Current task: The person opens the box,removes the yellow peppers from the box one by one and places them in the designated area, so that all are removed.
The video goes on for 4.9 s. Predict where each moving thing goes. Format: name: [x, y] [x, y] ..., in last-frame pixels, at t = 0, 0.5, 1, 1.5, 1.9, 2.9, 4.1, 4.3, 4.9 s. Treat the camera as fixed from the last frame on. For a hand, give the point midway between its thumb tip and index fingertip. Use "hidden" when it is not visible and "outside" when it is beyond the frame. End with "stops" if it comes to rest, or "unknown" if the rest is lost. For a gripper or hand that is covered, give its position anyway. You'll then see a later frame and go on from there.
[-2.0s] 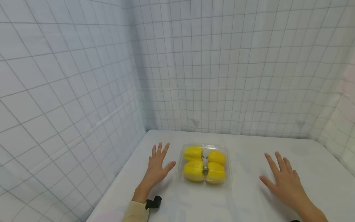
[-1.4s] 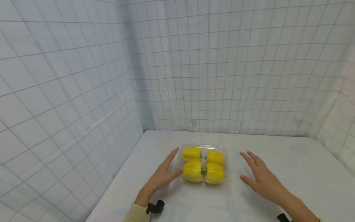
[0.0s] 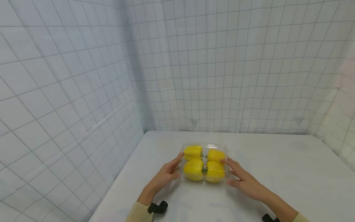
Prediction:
clear plastic clamshell box: [205, 163] [205, 164] [205, 163] [205, 162] [204, 162] [204, 158] stops
left hand: [176, 163] [176, 163] [175, 162] [174, 156] [175, 150] [176, 145] [177, 146] stops
right hand: [218, 169] [219, 168] [222, 166] [222, 162] [222, 157] [221, 148] stops

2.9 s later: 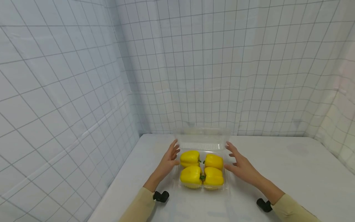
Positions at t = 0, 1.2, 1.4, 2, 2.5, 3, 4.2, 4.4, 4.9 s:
left hand: [172, 150] [173, 151] [173, 151] [174, 153] [175, 154] [175, 153] [173, 166] stops
right hand: [219, 153] [217, 151] [217, 152] [217, 152] [217, 154] [217, 154] [208, 161] [208, 162] [206, 164]

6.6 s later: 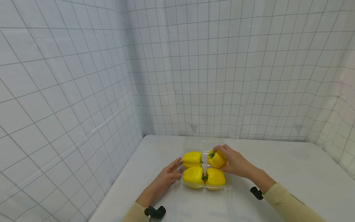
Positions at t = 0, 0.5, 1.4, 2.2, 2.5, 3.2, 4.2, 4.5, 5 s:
yellow bell pepper: [217, 159] [220, 157] [230, 157] [243, 160] [244, 162] stops
right hand: [212, 160] [216, 160] [224, 160] [235, 159] [236, 161] [237, 162] [239, 154] [236, 154] [226, 157]

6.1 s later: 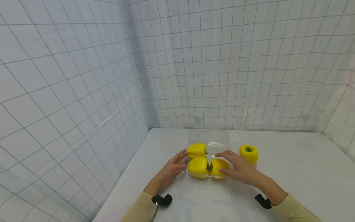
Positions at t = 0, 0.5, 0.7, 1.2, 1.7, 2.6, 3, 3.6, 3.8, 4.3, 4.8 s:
yellow bell pepper: [220, 168] [219, 168] [220, 168] [220, 167] [221, 165] [221, 160] [223, 160] [226, 160] [226, 160] [231, 160] [239, 161]
right hand: [211, 163] [208, 164] [207, 164] [208, 165] [209, 165] [209, 159] [211, 158] [215, 160] [216, 160] [221, 159] [228, 160]

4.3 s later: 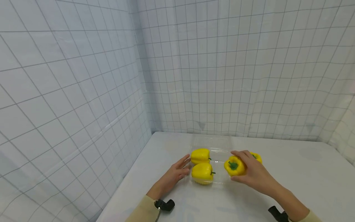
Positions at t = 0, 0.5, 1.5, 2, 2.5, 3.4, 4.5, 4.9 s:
yellow bell pepper: [235, 166] [243, 167] [254, 175] [255, 176] stops
right hand: [224, 165] [232, 166] [242, 172] [243, 173] [245, 173] [246, 173] [240, 161] [228, 158]

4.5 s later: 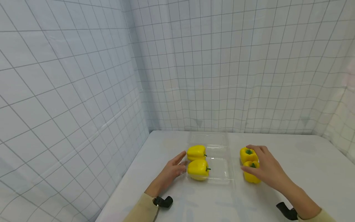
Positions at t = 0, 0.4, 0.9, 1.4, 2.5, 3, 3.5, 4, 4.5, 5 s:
yellow bell pepper: [198, 170] [198, 170] [198, 170] [198, 170] [198, 169] [202, 167] [207, 163] [212, 158] [220, 156] [228, 153]
right hand: [237, 157] [225, 154] [209, 156] [198, 162] [195, 166] [197, 164] [200, 160] [203, 156] [211, 152] [219, 150]

